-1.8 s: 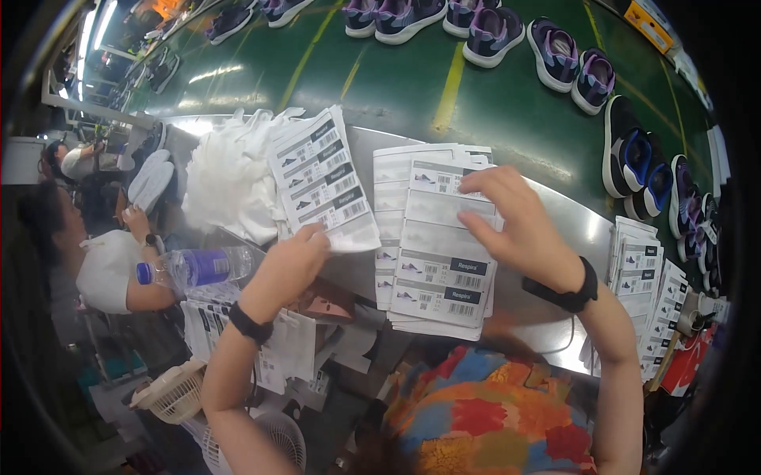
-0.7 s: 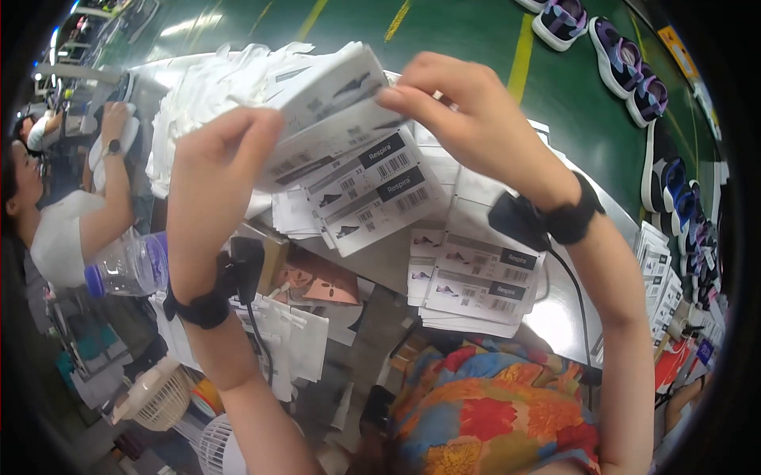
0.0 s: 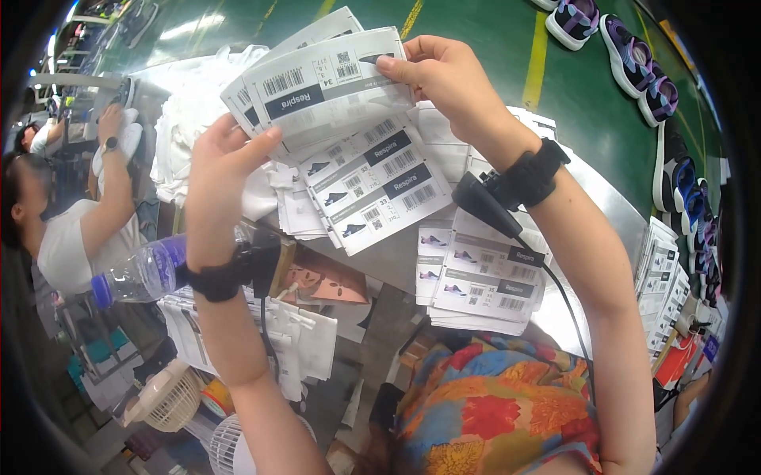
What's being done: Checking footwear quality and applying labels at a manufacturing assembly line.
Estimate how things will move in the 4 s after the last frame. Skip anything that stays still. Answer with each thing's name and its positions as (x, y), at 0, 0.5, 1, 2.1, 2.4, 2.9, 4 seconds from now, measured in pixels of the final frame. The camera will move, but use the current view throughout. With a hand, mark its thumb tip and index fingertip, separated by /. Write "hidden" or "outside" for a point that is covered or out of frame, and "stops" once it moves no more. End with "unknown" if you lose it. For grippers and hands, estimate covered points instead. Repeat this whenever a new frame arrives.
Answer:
white barcode label sheet: (327, 95) (281, 107) (280, 100) (284, 93) (290, 97) (324, 83) (345, 133)
barcode label sticker: hidden hidden hidden hidden hidden (406, 23) (618, 269)
left hand: (275, 127)/(263, 107) (268, 122)/(281, 110) (294, 128)/(298, 116) (298, 125)/(302, 105) (305, 131)/(310, 110) (278, 120)/(280, 108) (663, 276)/(679, 237)
right hand: (379, 61)/(387, 58) (299, 125)/(293, 100) (307, 110)/(308, 99) (311, 105)/(298, 85) (314, 104)/(306, 84) outside/(426, 2) (682, 318)/(696, 294)

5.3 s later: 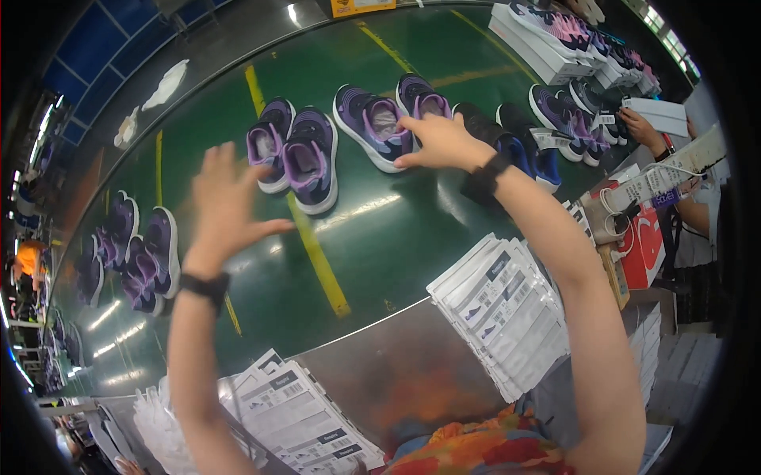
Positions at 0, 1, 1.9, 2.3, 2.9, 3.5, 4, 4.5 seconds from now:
purple and navy sneaker (left): (372, 126) (391, 412) (391, 408) (396, 427) (374, 257) (408, 210) stops
purple and navy sneaker (right): (422, 104) (426, 370) (431, 379) (449, 387) (471, 228) (468, 200) stops
barcode label sticker: hidden (499, 312) (499, 312) (499, 312) (504, 301) (509, 291) (531, 329) (482, 177)
left hand: (273, 220)/(252, 170) (419, 438)/(403, 430) (410, 432)/(406, 412) (380, 437)/(366, 387) (348, 284)/(343, 253) (460, 331)/(471, 307) (449, 355)/(494, 334) (376, 293)/(314, 249)
right hand: (401, 164)/(404, 127) (451, 410)/(451, 401) (453, 409)/(441, 394) (478, 385)/(450, 350) (504, 241)/(503, 200) (487, 327)/(492, 319) (496, 371)/(516, 336) (493, 178)/(501, 173)

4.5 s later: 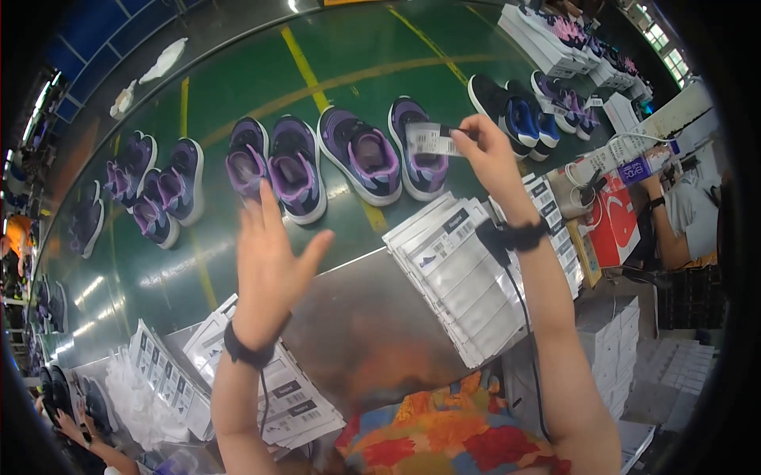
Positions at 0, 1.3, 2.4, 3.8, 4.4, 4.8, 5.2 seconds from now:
purple and navy sneaker (left): (247, 158) (335, 369) (343, 368) (299, 174) (339, 175) stops
purple and navy sneaker (right): (296, 169) (410, 366) (385, 355) (363, 166) (392, 154) (392, 154) (396, 140)
barcode label sticker: (438, 140) hidden hidden (506, 114) stops
barcode label sticker: (444, 241) (444, 241) (444, 241) (444, 241) (475, 226) (397, 271) (356, 306)
left hand: (327, 241)/(274, 196) (341, 335)/(333, 330) (351, 410)/(309, 357) (287, 182)/(275, 166) (438, 320)/(446, 286) (305, 279)/(386, 276) (223, 329)/(324, 315)
right hand: (449, 142)/(459, 139) (373, 312)/(380, 306) (441, 395)/(428, 315) (381, 200)/(398, 197) (519, 206)/(511, 209) (429, 269)/(433, 242) (412, 132)/(413, 109)

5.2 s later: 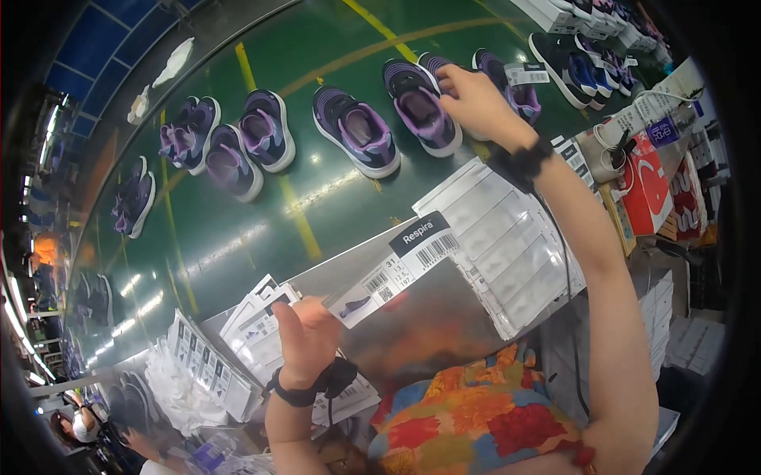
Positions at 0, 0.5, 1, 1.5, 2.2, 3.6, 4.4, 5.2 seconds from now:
purple and navy sneaker (right): (421, 107) (489, 111) stops
purple and navy sneaker (left): (232, 163) (232, 163) (232, 163) (232, 163) (232, 163) (232, 163) (358, 274) (343, 321)
purple and navy sneaker (right): (268, 131) (268, 131) (268, 131) (268, 131) (268, 131) (268, 131) (414, 271) (388, 305)
barcode label sticker: (392, 271) (406, 120) (452, 118) stops
empty label backing sheet: (505, 255) (505, 255) (493, 241) (502, 314) (485, 267) hidden hidden hidden
full barcode label sheet: hidden hidden hidden (499, 246) (525, 243) (503, 261) (506, 271) (506, 271)
left hand: (260, 304)/(361, 285) (392, 310)/(407, 275) (473, 279)/(459, 259) (503, 276)/(501, 253) (524, 253)/(523, 244) (448, 216)/(429, 207) (405, 366)/(389, 336) (349, 295)/(338, 288)
right hand: (436, 98)/(435, 75) (425, 113)/(438, 100) (484, 305)/(498, 270) (531, 273)/(533, 256) (549, 207)/(556, 194) (545, 314)/(543, 338) (461, 370)/(458, 296) (376, 267)/(386, 264)

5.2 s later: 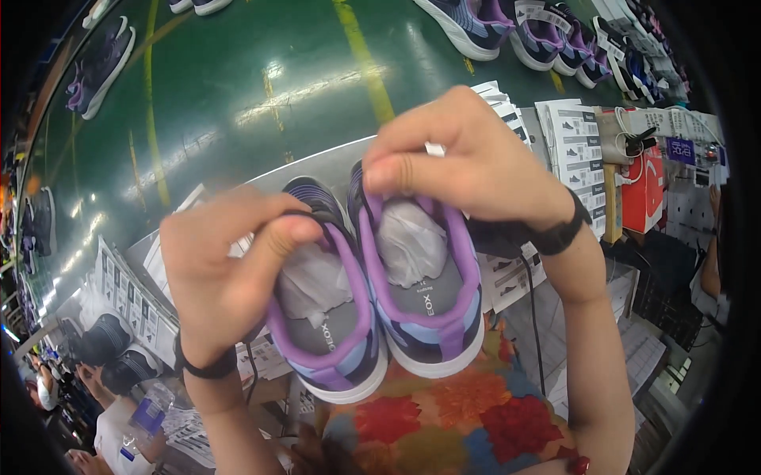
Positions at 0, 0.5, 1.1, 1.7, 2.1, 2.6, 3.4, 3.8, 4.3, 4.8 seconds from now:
purple and navy sneaker (left): (321, 291) (326, 287) (324, 370) (312, 226) (456, 44) stops
purple and navy sneaker (right): (416, 267) (392, 270) (416, 315) (479, 206) (535, 57) stops
barcode label sticker: (504, 202) (504, 202) (504, 202) (504, 202) (504, 202) (511, 219) (488, 10) hidden hidden hidden
left hand: (314, 225)/(299, 212) (343, 284)/(326, 266) (304, 331)/(292, 247) (260, 162)/(255, 118) (342, 77)/(329, 32) (471, 261)/(490, 195) outside outside (398, 426)/(384, 417) (414, 348)/(412, 319)
right hand: (366, 185)/(377, 183) (382, 267)/(385, 240) (462, 282)/(426, 225) (487, 191)/(444, 161) (509, 103)/(510, 88) (537, 213)/(539, 212) outside outside (443, 358)/(429, 356) (427, 337)/(413, 314)

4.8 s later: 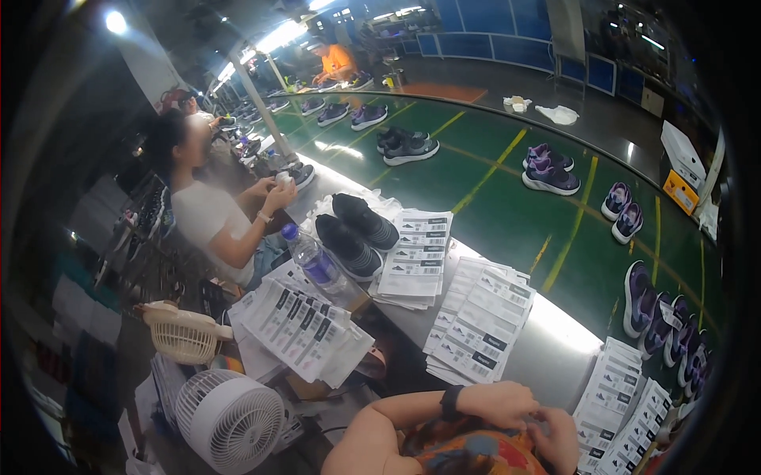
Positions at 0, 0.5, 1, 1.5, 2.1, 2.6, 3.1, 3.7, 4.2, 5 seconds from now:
pair of purple sneakers: (622, 213) (622, 213) (622, 213) (622, 213) (622, 213) (622, 213) (622, 213) (646, 219) (628, 269) (591, 342)
pair of purple sneakers: (549, 170) (549, 170) (549, 170) (549, 170) (549, 170) (549, 170) (549, 170) (575, 188) (541, 197) (541, 197)
left hand: (519, 428)/(533, 415) (483, 457)/(504, 455) outside outside outside outside (535, 328)/(547, 324) (547, 205)/(549, 183) (544, 245)/(545, 224) (542, 377)/(555, 361)
right hand: (533, 426)/(536, 412) (559, 439)/(558, 428) outside/(461, 462) outside/(454, 473) (451, 474)/(457, 471) outside (548, 447)/(541, 431) (631, 237)/(643, 219) (616, 282)/(626, 290) (570, 393)/(579, 382)

